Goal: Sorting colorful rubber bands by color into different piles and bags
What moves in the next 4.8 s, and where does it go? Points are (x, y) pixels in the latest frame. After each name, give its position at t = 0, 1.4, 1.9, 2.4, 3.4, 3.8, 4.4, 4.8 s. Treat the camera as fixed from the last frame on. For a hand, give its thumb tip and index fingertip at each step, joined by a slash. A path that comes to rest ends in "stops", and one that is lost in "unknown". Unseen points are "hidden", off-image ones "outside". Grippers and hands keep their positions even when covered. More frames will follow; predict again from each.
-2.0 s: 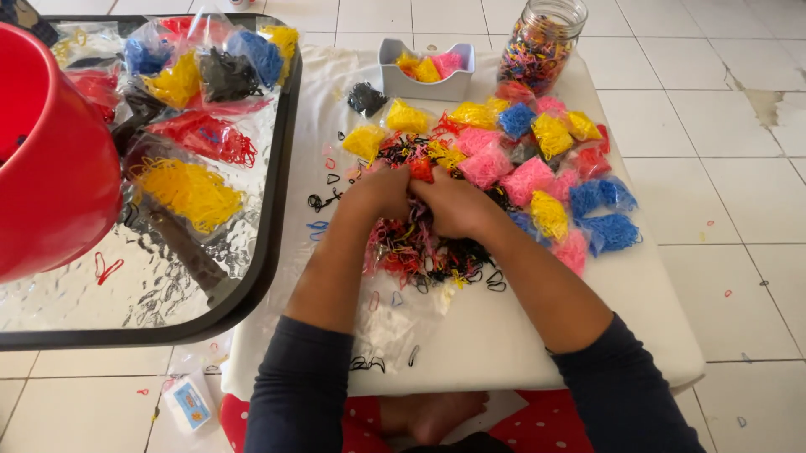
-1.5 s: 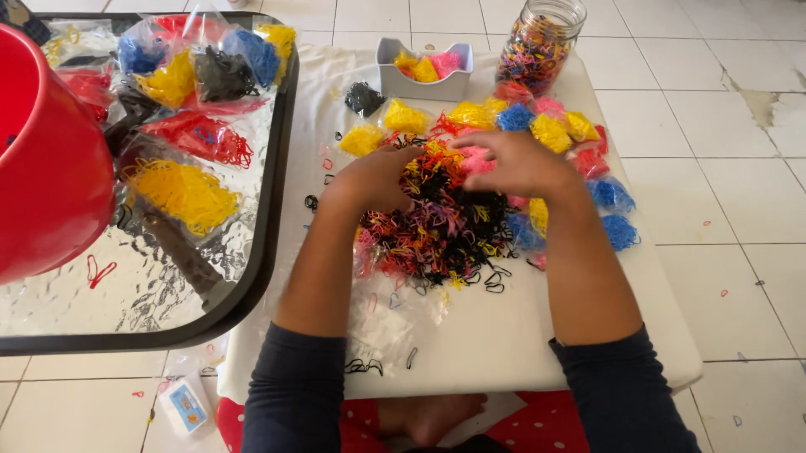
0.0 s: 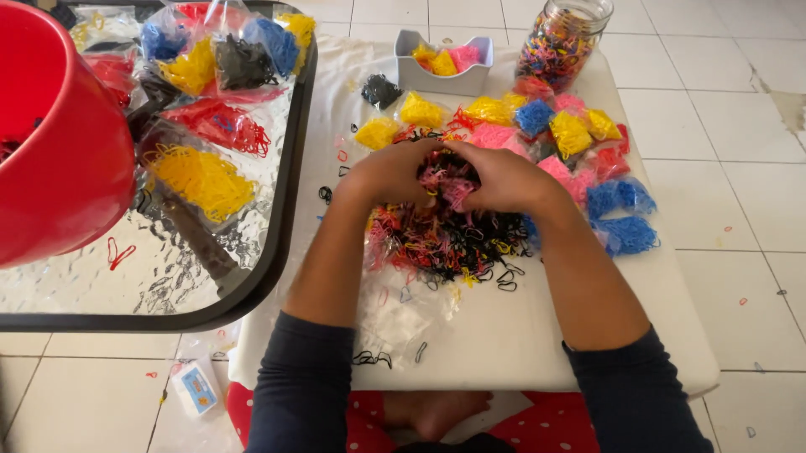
pile of mixed-color rubber bands: (441, 214) (426, 194) (417, 188) (415, 187) (421, 192) (418, 188) (432, 204) (430, 200)
small bag of blue rubber bands: (530, 232) (543, 231) (568, 183) (546, 97) stops
small bag of yellow rubber bands: hidden hidden (595, 177) (590, 149) (583, 101) stops
small bag of pink rubber bands: (595, 260) (595, 260) (595, 260) (595, 260) (598, 191) (575, 113) (604, 127) (604, 127)
left hand: (435, 200)/(444, 146) (520, 295)/(542, 276) (491, 228)/(500, 221) (512, 261)/(521, 234) (523, 272)/(527, 239) (505, 250)/(512, 226) (472, 236)/(483, 192) (493, 227)/(488, 187)
right hand: (453, 207)/(442, 145) (542, 256)/(529, 222) (580, 194)/(574, 177) (553, 95)/(546, 86) (591, 200)/(588, 175) (582, 117)/(591, 83) (552, 168)/(561, 165) (556, 159)/(563, 153)

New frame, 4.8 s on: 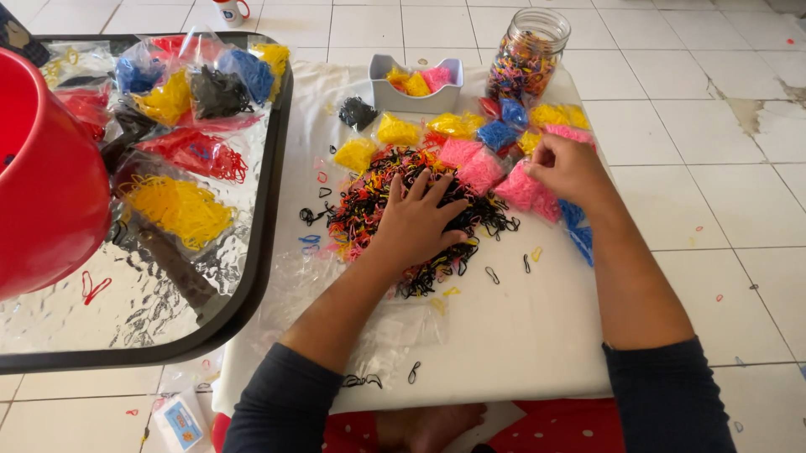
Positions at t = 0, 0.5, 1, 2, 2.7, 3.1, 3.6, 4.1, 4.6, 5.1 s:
pile of mixed-color rubber bands: (409, 216) (414, 220) (414, 220) (414, 220) (403, 224) (397, 228) (399, 227) (416, 216) (411, 214) (419, 221)
small bag of black rubber bands: (356, 113) (356, 113) (367, 114) (415, 173) hidden hidden hidden hidden hidden hidden
empty clear plastic bags: (401, 330) (401, 330) (401, 330) (401, 330) (401, 330) (401, 330) (401, 330) (352, 322) (370, 323) (370, 323)
left hand: (470, 240)/(463, 202) (358, 136)/(359, 128) (361, 120)/(357, 111) (416, 158)/(406, 139) (330, 149)/(323, 140) (291, 177)/(299, 161) (326, 204)/(315, 162) (339, 300)/(316, 249) (396, 246)/(370, 180) (401, 256)/(392, 186)
right hand: (527, 172)/(533, 166) (523, 161)/(527, 157) (517, 160)/(521, 155) (434, 129)/(431, 127) (424, 215)/(403, 183) (397, 252)/(364, 206) (409, 238)/(381, 209) (380, 346)/(365, 327) (414, 271)/(395, 213) (419, 218)/(399, 187)

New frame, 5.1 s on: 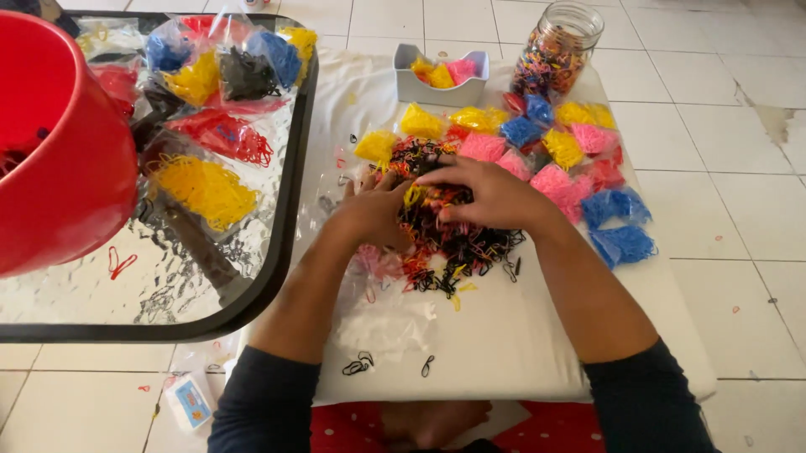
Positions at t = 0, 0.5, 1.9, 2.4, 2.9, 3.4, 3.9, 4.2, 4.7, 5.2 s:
pile of mixed-color rubber bands: (438, 216) (436, 209) (424, 195) (423, 197) (425, 206) (432, 210) (431, 209) (431, 209) (425, 209) (432, 219)
small bag of pink rubber bands: (511, 166) (511, 166) (508, 143) (491, 107) stops
small bag of pink rubber bands: (482, 147) (482, 147) (482, 147) (482, 147) (482, 147) (484, 161) (485, 165) (492, 116) (449, 102) (451, 108)
left hand: (420, 251)/(412, 179) (439, 256)/(444, 176) (476, 270)/(483, 246) (495, 294)/(496, 253) (465, 254)/(471, 190) (446, 238)/(445, 179) (445, 234)/(443, 181) (448, 232)/(444, 181) (442, 229)/(444, 181) (433, 199)/(434, 157)
right hand: (440, 214)/(422, 181) (463, 241)/(444, 198) (524, 133)/(522, 125) (532, 144)/(531, 140) (489, 193)/(496, 173) (505, 213)/(500, 186) (488, 165)/(476, 145) (496, 113)/(497, 97) (484, 106)/(477, 91) (453, 235)/(439, 154)

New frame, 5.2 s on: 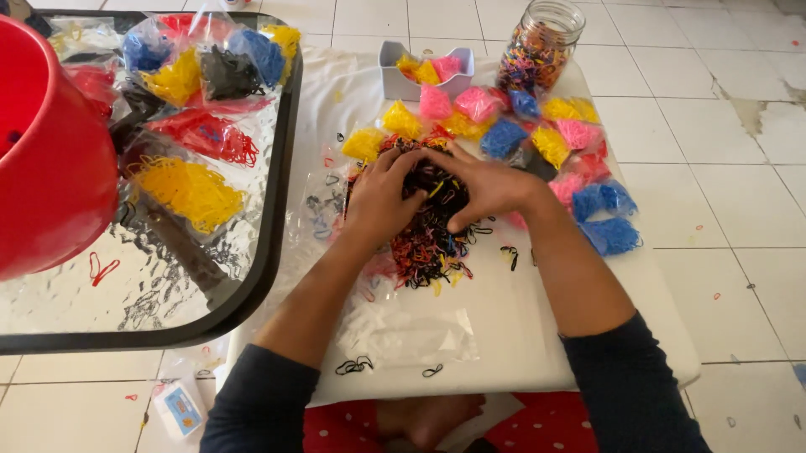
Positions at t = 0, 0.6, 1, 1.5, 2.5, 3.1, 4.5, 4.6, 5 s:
pile of mixed-color rubber bands: (422, 214) (434, 213) (435, 209) (438, 223) stops
small bag of pink rubber bands: (516, 219) (516, 219) (516, 219) (511, 187) (444, 201) (450, 202) (446, 200) (444, 194) (435, 179)
left hand: (422, 195)/(422, 153) (421, 197)/(418, 143) (442, 206)/(440, 178) (462, 204)/(453, 176) (425, 170)/(434, 165) (443, 182)/(431, 188) (434, 173)/(422, 175) (434, 170)/(416, 175) (418, 161)/(409, 163)
right hand: (443, 230)/(427, 150) (439, 196)/(423, 152) (505, 183)/(505, 170) (526, 183)/(531, 177) (445, 185)/(441, 167) (445, 169)/(447, 175) (446, 174)/(448, 156) (451, 175)/(450, 140) (443, 202)/(446, 138)

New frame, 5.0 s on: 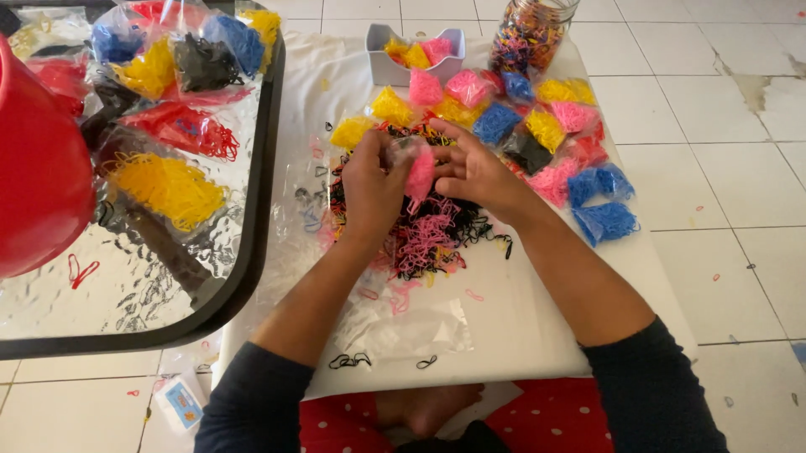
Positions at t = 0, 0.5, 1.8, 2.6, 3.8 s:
pile of mixed-color rubber bands: (416, 216) (416, 216) (408, 195) (403, 207) (409, 204)
small bag of pink rubber bands: (417, 169) (423, 170) (403, 256) hidden hidden
left hand: (404, 149)/(395, 152) (418, 163)/(406, 148) (396, 262)/(406, 250) (328, 163)/(316, 150) (356, 158)/(344, 142)
right hand: (431, 191)/(432, 125) (423, 200)/(422, 130) (429, 195)/(404, 174) (390, 209)/(356, 191) (435, 199)/(407, 146)

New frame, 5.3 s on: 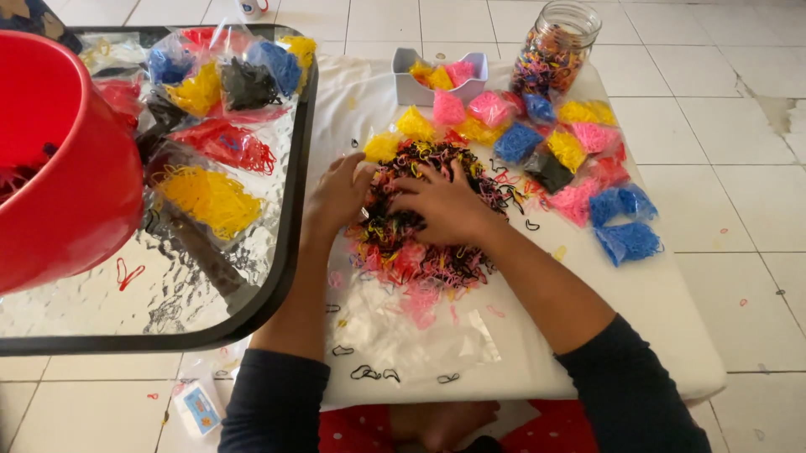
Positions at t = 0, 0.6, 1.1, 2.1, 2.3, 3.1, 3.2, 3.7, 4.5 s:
pile of mixed-color rubber bands: (424, 220) (439, 210) (439, 210) (441, 220) (447, 224) (445, 219) (445, 220) (438, 215) (444, 218)
empty clear plastic bags: (416, 330) (400, 338) (397, 320) (428, 340) stops
left hand: (374, 166)/(366, 155) (343, 246)/(330, 217) (366, 259)/(366, 244) (442, 269)/(436, 240) (428, 241)/(420, 215) (424, 215)/(414, 156) (425, 209)/(413, 148) (382, 174)/(384, 154) (395, 177)/(400, 160)
right hand: (414, 238)/(392, 208) (408, 377)/(367, 320) (394, 340)/(386, 289) (439, 200)/(428, 170) (451, 205)/(440, 169) (449, 199)/(438, 154) (446, 208)/(434, 156) (411, 267)/(386, 214) (453, 193)/(422, 167)

